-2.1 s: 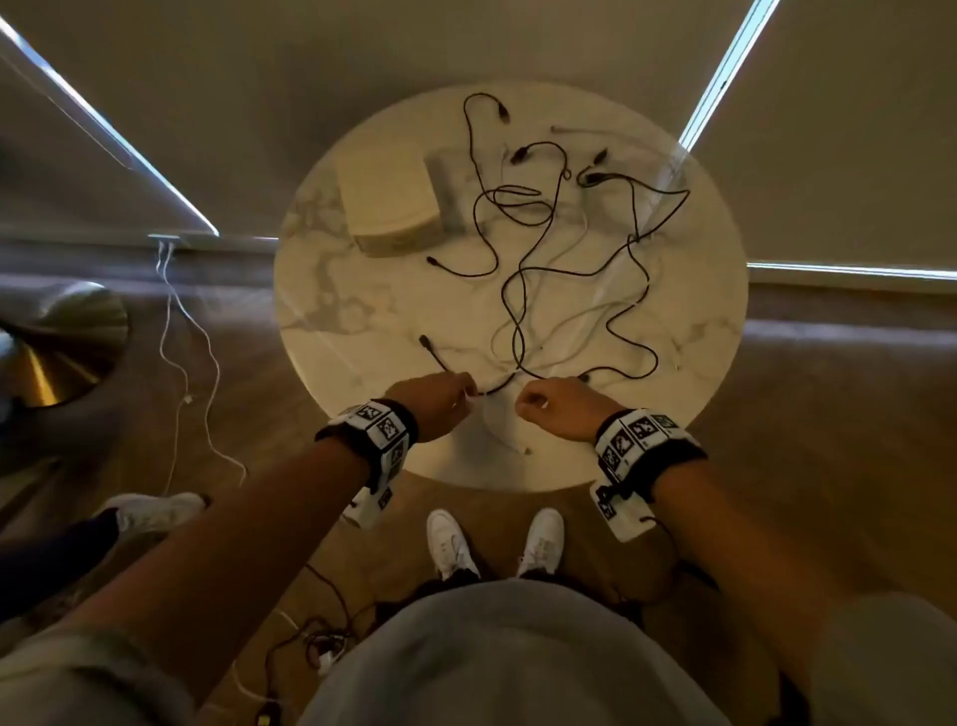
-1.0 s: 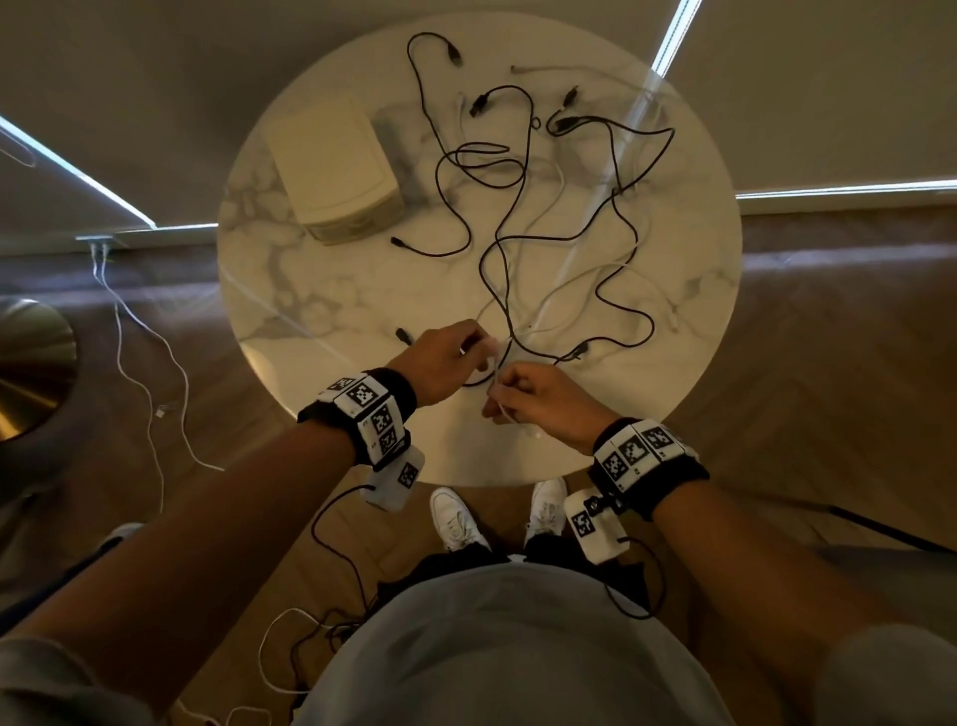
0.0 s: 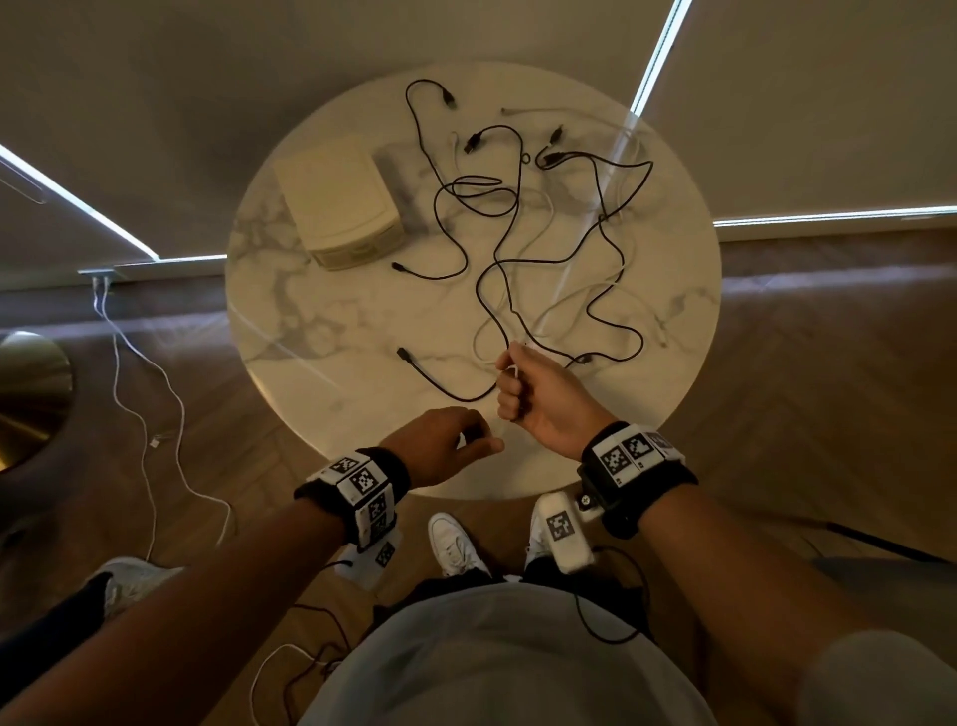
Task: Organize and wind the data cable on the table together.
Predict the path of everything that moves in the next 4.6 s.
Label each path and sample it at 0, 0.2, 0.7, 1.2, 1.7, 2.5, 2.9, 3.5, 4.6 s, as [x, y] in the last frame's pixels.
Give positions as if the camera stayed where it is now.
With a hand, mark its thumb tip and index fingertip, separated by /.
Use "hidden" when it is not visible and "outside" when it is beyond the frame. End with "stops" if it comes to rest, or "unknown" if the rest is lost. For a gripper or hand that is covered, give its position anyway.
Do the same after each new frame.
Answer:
left hand: [500, 441]/[483, 440] [460, 418]/[453, 402] [449, 391]/[449, 380] [471, 382]/[463, 381] [465, 385]/[462, 391] [500, 393]/[503, 405] [500, 433]/[500, 437] [528, 407]/[534, 396] [485, 378]/[500, 355]
right hand: [515, 345]/[504, 366] [519, 356]/[504, 380] [508, 409]/[502, 418] [497, 365]/[478, 372] [522, 329]/[504, 344] [553, 323]/[536, 340] [534, 356]/[529, 382] [538, 419]/[549, 443] [559, 310]/[552, 342]

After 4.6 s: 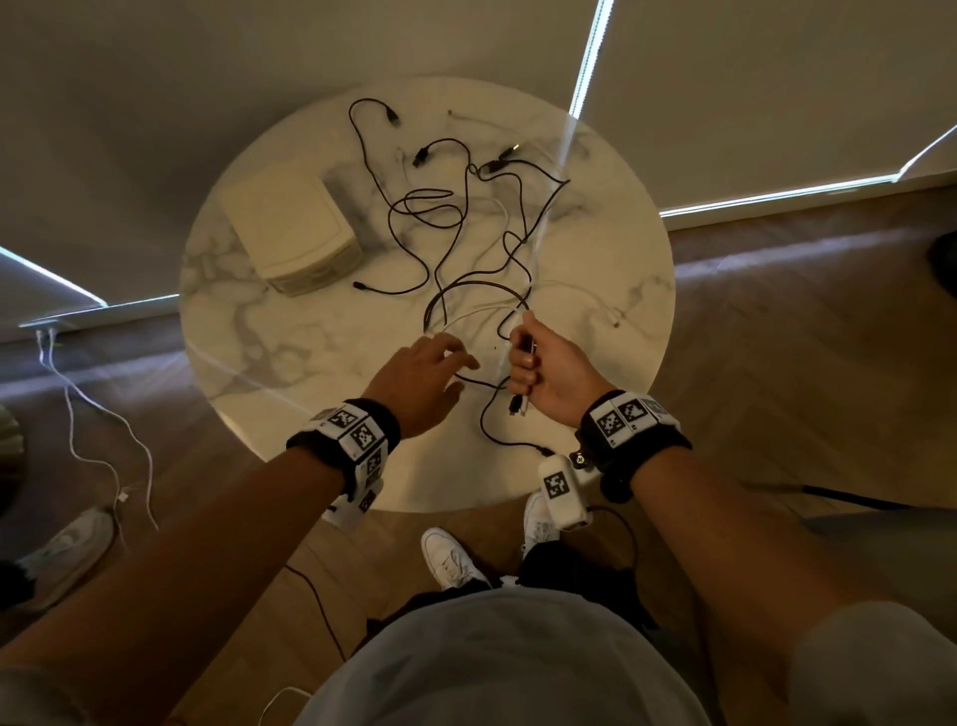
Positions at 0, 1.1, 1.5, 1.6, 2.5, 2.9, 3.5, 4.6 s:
bunch of black and white data cables: [476, 278] [498, 259] [511, 255] [518, 256] [506, 255] [487, 273] [481, 298] [497, 279]
left hand: [460, 387]/[472, 362] [504, 306]/[491, 289] [509, 285]/[511, 300] [513, 283]/[515, 306] [505, 293]/[504, 286] [485, 395]/[494, 381] [480, 436]/[488, 421] [504, 341]/[497, 310]
right hand: [525, 312]/[520, 343] [518, 308]/[513, 341] [540, 288]/[557, 312] [546, 283]/[568, 306] [533, 296]/[554, 333] [544, 328]/[547, 339] [545, 361]/[541, 375] [535, 352]/[535, 367]

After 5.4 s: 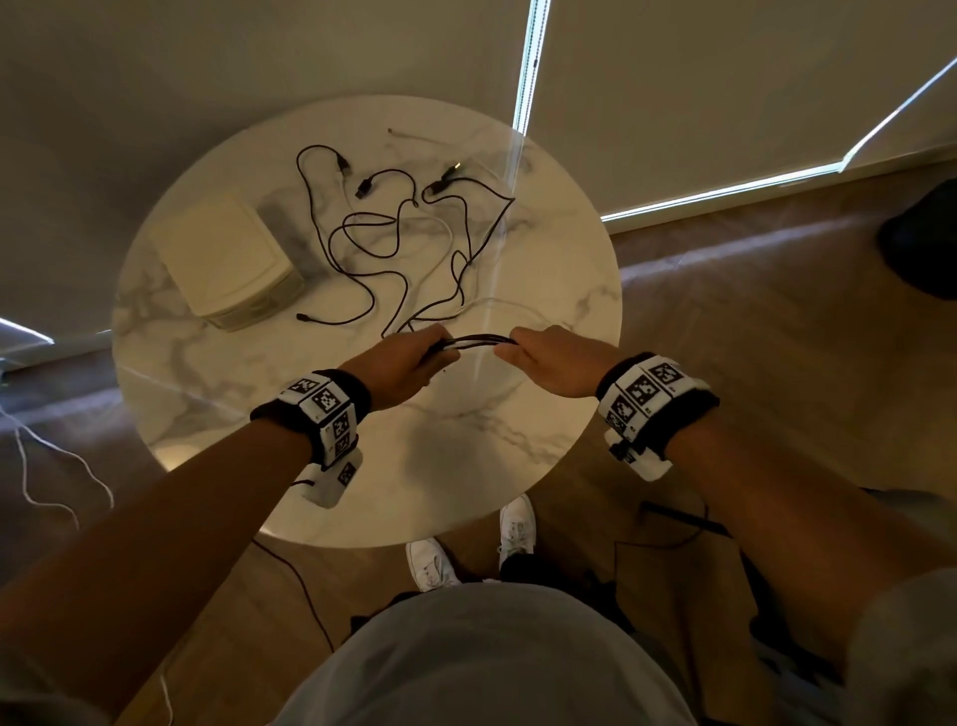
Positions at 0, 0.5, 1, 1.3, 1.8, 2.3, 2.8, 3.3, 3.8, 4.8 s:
bunch of black and white data cables: [437, 307] [438, 280] [463, 260] [466, 257] [471, 260] [461, 265] [449, 277] [450, 276] [463, 292] [448, 285]
left hand: [454, 351]/[448, 355] [463, 319]/[458, 321] [505, 327]/[508, 314] [522, 337]/[522, 304] [513, 329]/[516, 311] [513, 315]/[498, 305] [491, 329]/[478, 318] [490, 348]/[483, 294] [494, 341]/[483, 344] [405, 361]/[395, 330]
right hand: [496, 345]/[522, 366] [489, 352]/[510, 388] [539, 270]/[547, 288] [547, 255]/[546, 273] [552, 258]/[552, 276] [529, 286]/[529, 307] [508, 319]/[523, 336] [509, 360]/[526, 367] [552, 314]/[572, 327] [507, 299]/[530, 316]

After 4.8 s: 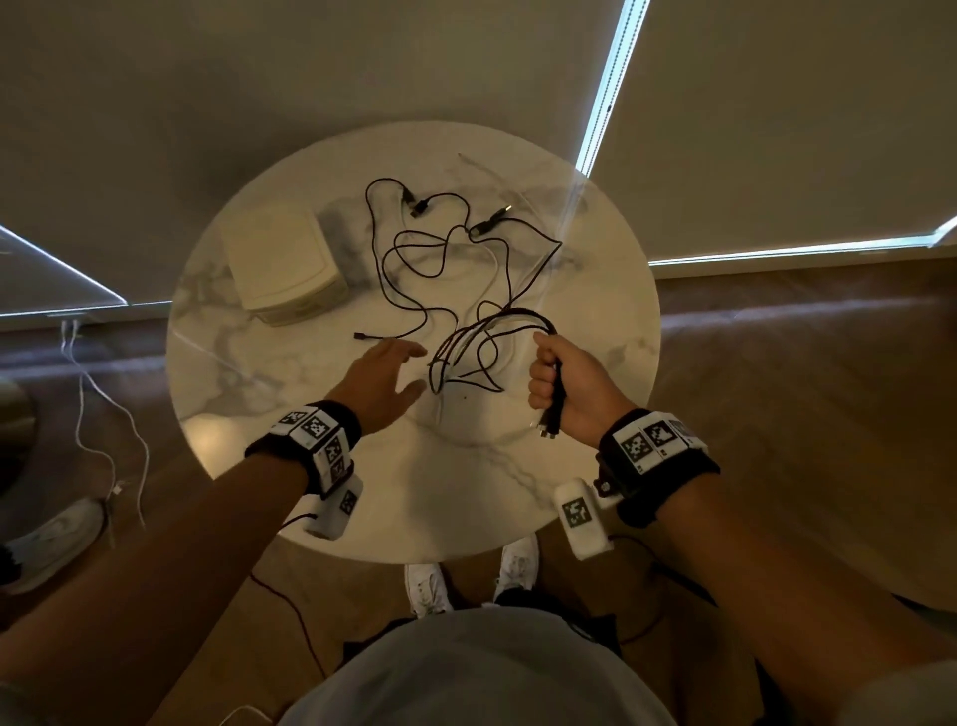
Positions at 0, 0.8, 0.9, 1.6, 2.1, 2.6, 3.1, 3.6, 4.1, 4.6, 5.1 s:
bunch of black and white data cables: [478, 317] [446, 318] [446, 314] [432, 315] [445, 338] [445, 343] [447, 345] [472, 364] [480, 369] [471, 366] [462, 368]
left hand: [426, 383]/[422, 351] [377, 345]/[393, 334] [367, 340]/[390, 333] [403, 366]/[413, 357] [422, 390]/[416, 379] [443, 422]/[432, 406] [431, 393]/[427, 346] [474, 371]/[476, 374] [497, 398]/[480, 400] [461, 379]/[434, 375] [448, 388]/[437, 368]
right hand: [535, 340]/[554, 361] [475, 346]/[477, 365] [477, 345]/[478, 364] [471, 341]/[455, 360] [483, 356]/[454, 370] [476, 360]/[448, 372] [467, 367]/[461, 389] [489, 388]/[519, 411] [521, 359]/[560, 353] [539, 385]/[573, 400] [524, 409]/[528, 425]

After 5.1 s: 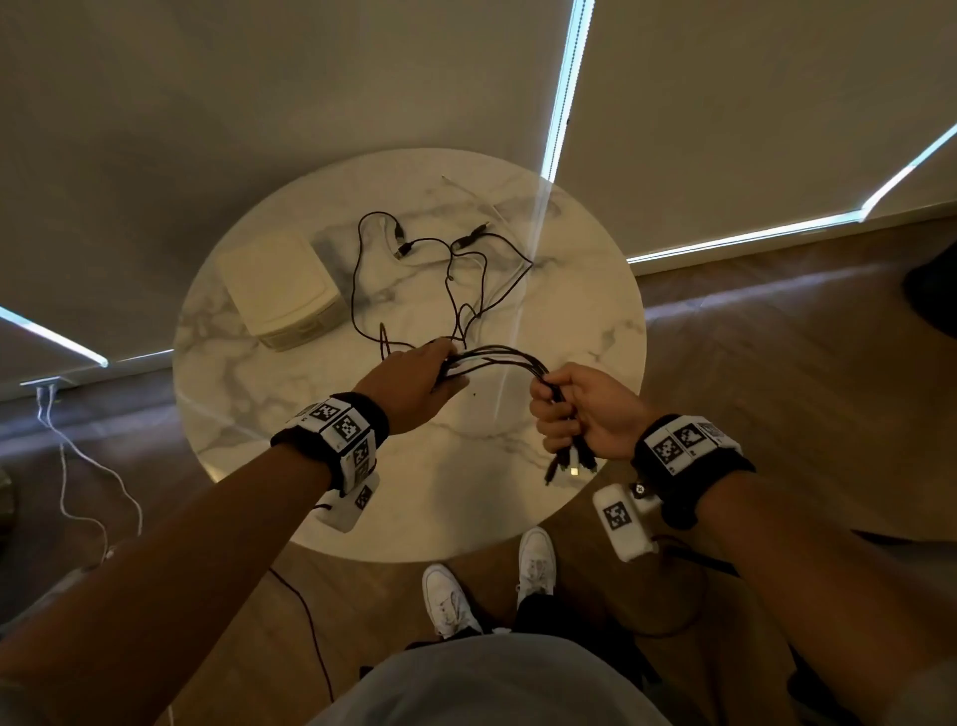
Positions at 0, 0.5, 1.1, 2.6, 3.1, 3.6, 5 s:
bunch of black and white data cables: [478, 355] [486, 339] [480, 364] [493, 317] [513, 332] [534, 345] [553, 356]
left hand: [467, 376]/[452, 361] [479, 346]/[492, 331] [485, 375]/[493, 359] [499, 327]/[481, 325] [502, 324]/[484, 319] [524, 368]/[511, 366] [539, 396]/[525, 404]
right hand: [542, 383]/[549, 395] [509, 355]/[496, 379] [494, 380]/[496, 405] [513, 331]/[538, 335] [519, 346]/[555, 357] [550, 335]/[572, 358] [576, 304]/[587, 342]

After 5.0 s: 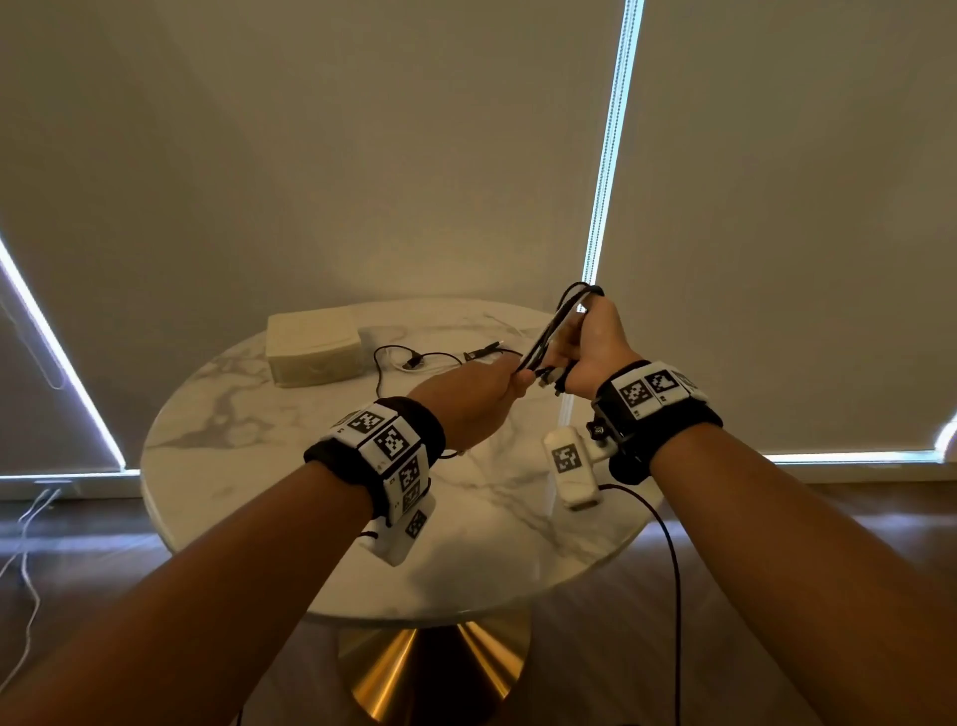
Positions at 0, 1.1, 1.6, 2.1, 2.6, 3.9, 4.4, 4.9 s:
bunch of black and white data cables: [547, 335] [547, 346] [551, 349] [554, 351] [572, 382] [557, 425] [532, 410] [531, 390]
left hand: [528, 368]/[514, 390] [530, 393]/[519, 403] [528, 400]/[514, 419] [533, 412]/[522, 416] [529, 419]/[504, 431] [516, 410]/[488, 410] [507, 396]/[479, 398] [507, 379]/[483, 396]
right hand: [574, 300]/[584, 323] [521, 314]/[520, 330] [560, 294]/[538, 304] [592, 275]/[593, 281] [583, 283]/[594, 298] [560, 395]/[572, 399] [524, 444]/[523, 434] [515, 419]/[525, 413]

